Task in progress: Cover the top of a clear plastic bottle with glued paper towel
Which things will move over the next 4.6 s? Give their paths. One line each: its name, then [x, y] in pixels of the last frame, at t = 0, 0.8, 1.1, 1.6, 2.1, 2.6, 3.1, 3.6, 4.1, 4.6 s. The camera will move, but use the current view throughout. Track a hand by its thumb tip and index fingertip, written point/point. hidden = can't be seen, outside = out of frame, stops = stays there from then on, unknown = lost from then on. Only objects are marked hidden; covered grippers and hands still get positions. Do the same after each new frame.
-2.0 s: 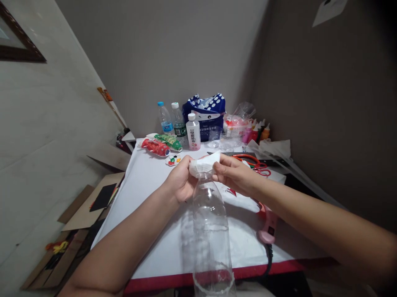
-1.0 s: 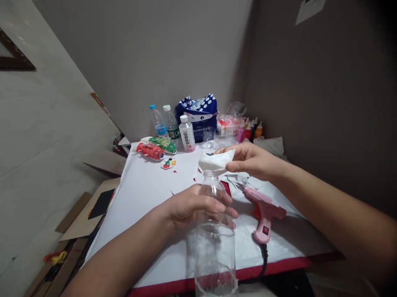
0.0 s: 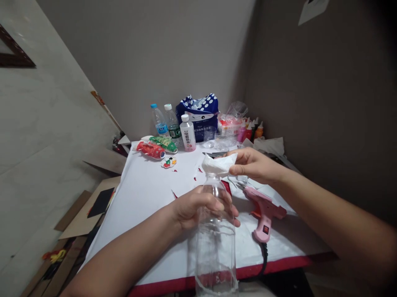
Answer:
clear plastic bottle: [215, 239] [213, 240] [213, 242] [216, 242] [217, 242] [217, 242] [216, 243] [217, 243] [215, 241] [205, 227]
white paper towel piece: [218, 164] [215, 162] [214, 163] [217, 165] [211, 167] [208, 167] [204, 164] [204, 166] [204, 160] [184, 145]
left hand: [220, 208]/[234, 201] [215, 210]/[232, 201] [219, 209]/[231, 202] [223, 206]/[233, 197] [238, 207]/[232, 203] [239, 212]/[225, 201] [230, 204]/[230, 206] [228, 207]/[230, 207] [226, 196]/[227, 198] [204, 176]/[209, 162]
right hand: [229, 172]/[225, 169] [224, 172]/[219, 169] [224, 172]/[220, 167] [230, 173]/[226, 171] [202, 158]/[214, 166] [201, 159]/[212, 169] [199, 172]/[209, 170] [205, 174]/[212, 172] [199, 169]/[206, 164] [259, 201]/[273, 216]

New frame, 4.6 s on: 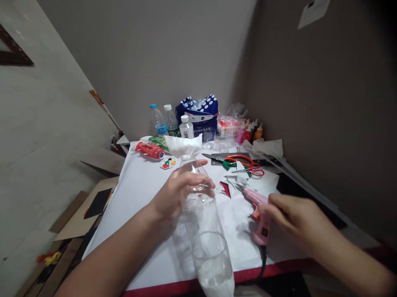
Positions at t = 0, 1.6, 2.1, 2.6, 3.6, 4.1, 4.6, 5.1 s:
clear plastic bottle: [205, 229] [205, 230] [207, 232] [207, 231] [210, 231] [212, 231] [216, 239] [212, 245]
white paper towel piece: [184, 146] [195, 153] [200, 155] [203, 158] [205, 159] [206, 160] [213, 163] [213, 169]
pink hot glue gun: [262, 208] [276, 176] [269, 205] [260, 202] [272, 202] [289, 188] [257, 209] [257, 209]
left hand: [204, 177]/[208, 163] [215, 187]/[216, 178] [222, 192]/[220, 191] [225, 197]/[219, 195] [226, 196]/[221, 195] [228, 196]/[221, 192] [235, 202]/[227, 197] [233, 215]/[227, 216]
right hand: [258, 203]/[272, 217] [266, 187]/[268, 203] [254, 217]/[245, 198] [247, 210]/[241, 204] [258, 211]/[252, 201] [278, 194]/[267, 203] [261, 180]/[261, 183] [220, 168]/[227, 179]

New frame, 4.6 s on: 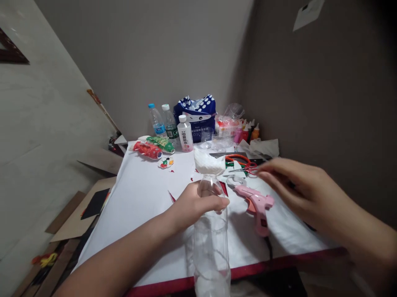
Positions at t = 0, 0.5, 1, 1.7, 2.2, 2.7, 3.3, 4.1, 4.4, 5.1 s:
clear plastic bottle: [212, 238] [207, 243] [207, 244] [208, 243] [210, 242] [207, 243] [208, 246] [207, 245] stops
white paper towel piece: [209, 163] [208, 168] [207, 170] [206, 171] [212, 171] [210, 171] [216, 171] [215, 175] [214, 171] [214, 172]
left hand: [230, 201]/[222, 196] [228, 214]/[223, 215] [227, 213]/[222, 217] [228, 213]/[221, 214] [225, 223]/[233, 214] [229, 225]/[225, 221] [232, 222]/[228, 220] [229, 219]/[227, 219] [229, 214]/[225, 215] [228, 209]/[229, 208]
right hand: [256, 179]/[256, 182] [216, 167]/[222, 178] [212, 171]/[222, 182] [209, 174]/[216, 183] [219, 171]/[225, 180] [208, 171]/[223, 179] [215, 182]/[234, 181] [212, 187]/[228, 187] [212, 175]/[232, 176] [214, 177]/[229, 176]

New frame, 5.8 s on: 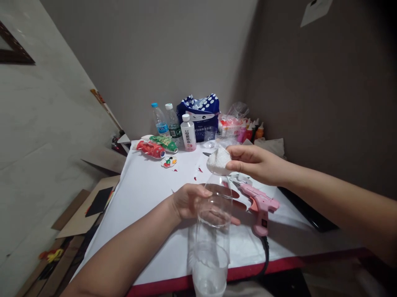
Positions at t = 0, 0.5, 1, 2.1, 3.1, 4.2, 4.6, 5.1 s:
clear plastic bottle: [213, 235] [210, 237] [208, 237] [205, 239] [205, 235] stops
white paper towel piece: [219, 161] [217, 161] [219, 162] [211, 166] [207, 163] [209, 164] stops
pink hot glue gun: [261, 204] [261, 204] [261, 204] [261, 204] [262, 202] [256, 195] [248, 193] [246, 193]
left hand: [208, 196]/[237, 196] [210, 188]/[238, 186] [217, 185]/[229, 190] [219, 187]/[227, 184] [223, 187]/[220, 183] [228, 192]/[224, 186] [227, 195]/[225, 190] [227, 194]/[226, 190]
right hand: [224, 166]/[230, 170] [225, 166]/[225, 165] [220, 165]/[227, 160] [218, 170]/[222, 165] [260, 216]/[270, 215] [251, 205]/[241, 189] [248, 205]/[239, 188] [248, 206]/[240, 188]

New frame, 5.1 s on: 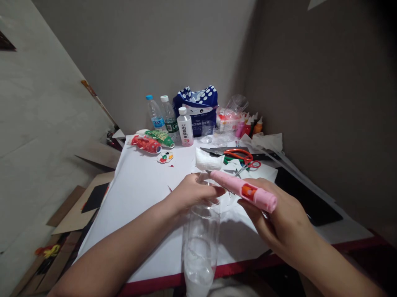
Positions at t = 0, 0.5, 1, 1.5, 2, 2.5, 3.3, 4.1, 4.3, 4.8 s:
clear plastic bottle: [202, 233] [202, 233] [200, 233] [201, 234] [202, 234] [203, 233] [206, 239] stops
white paper towel piece: [209, 160] [209, 160] [206, 160] [207, 160] [208, 161] [208, 161] [212, 165] stops
pink hot glue gun: [245, 191] [247, 191] [250, 191] [252, 192] [254, 191] [265, 192] [274, 219] stops
left hand: [225, 191]/[223, 187] [225, 191]/[223, 187] [222, 190]/[219, 186] [222, 190]/[222, 185] [225, 188]/[221, 183] [225, 187]/[221, 182] [232, 197]/[229, 190] [232, 202]/[228, 197] [234, 203]/[228, 198] [234, 203]/[228, 200]
right hand: [246, 203]/[238, 185] [247, 202]/[240, 187] [250, 203]/[242, 191] [252, 204]/[244, 191] [253, 201]/[246, 190] [259, 200]/[254, 197] [224, 165]/[217, 161] [219, 170]/[217, 169] [220, 170]/[218, 171] [221, 171]/[220, 172]

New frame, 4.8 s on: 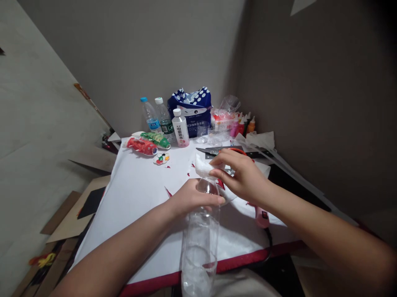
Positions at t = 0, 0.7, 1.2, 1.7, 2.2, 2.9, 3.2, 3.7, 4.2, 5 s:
right hand: [214, 170]/[213, 171] [214, 170]/[214, 171] [212, 170]/[210, 161] [208, 180]/[199, 168] [208, 181]/[200, 177] [206, 178]/[197, 167] stops

